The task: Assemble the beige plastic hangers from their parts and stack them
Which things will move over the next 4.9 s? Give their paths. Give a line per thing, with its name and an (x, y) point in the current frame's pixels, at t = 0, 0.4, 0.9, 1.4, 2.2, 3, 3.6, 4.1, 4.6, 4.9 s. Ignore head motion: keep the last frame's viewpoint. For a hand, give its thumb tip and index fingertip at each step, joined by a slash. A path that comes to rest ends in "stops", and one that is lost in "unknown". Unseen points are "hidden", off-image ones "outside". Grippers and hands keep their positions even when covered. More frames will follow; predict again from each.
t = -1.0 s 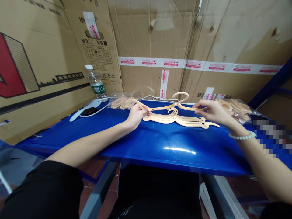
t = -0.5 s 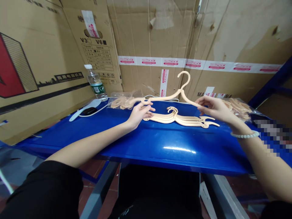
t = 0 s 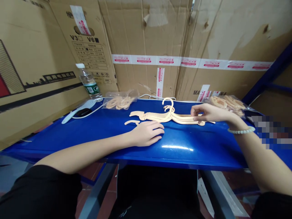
beige plastic hanger: (172, 114) (172, 121) (170, 115) (169, 110) stops
stack of beige plastic hangers: (173, 117) (173, 117) (170, 112) (170, 108) stops
left hand: (161, 137)/(164, 135) (161, 137)/(163, 133) (161, 132)/(163, 125) (158, 125)/(159, 119) (153, 120)/(153, 115) (153, 120)/(154, 114) (153, 121)/(155, 116) (153, 121)/(155, 117) (155, 123)/(158, 122) (156, 125)/(159, 125)
right hand: (192, 120)/(195, 119) (195, 128)/(195, 127) (191, 118)/(191, 119) (188, 113)/(188, 113) (189, 115)/(188, 113) (205, 101)/(203, 101) unknown

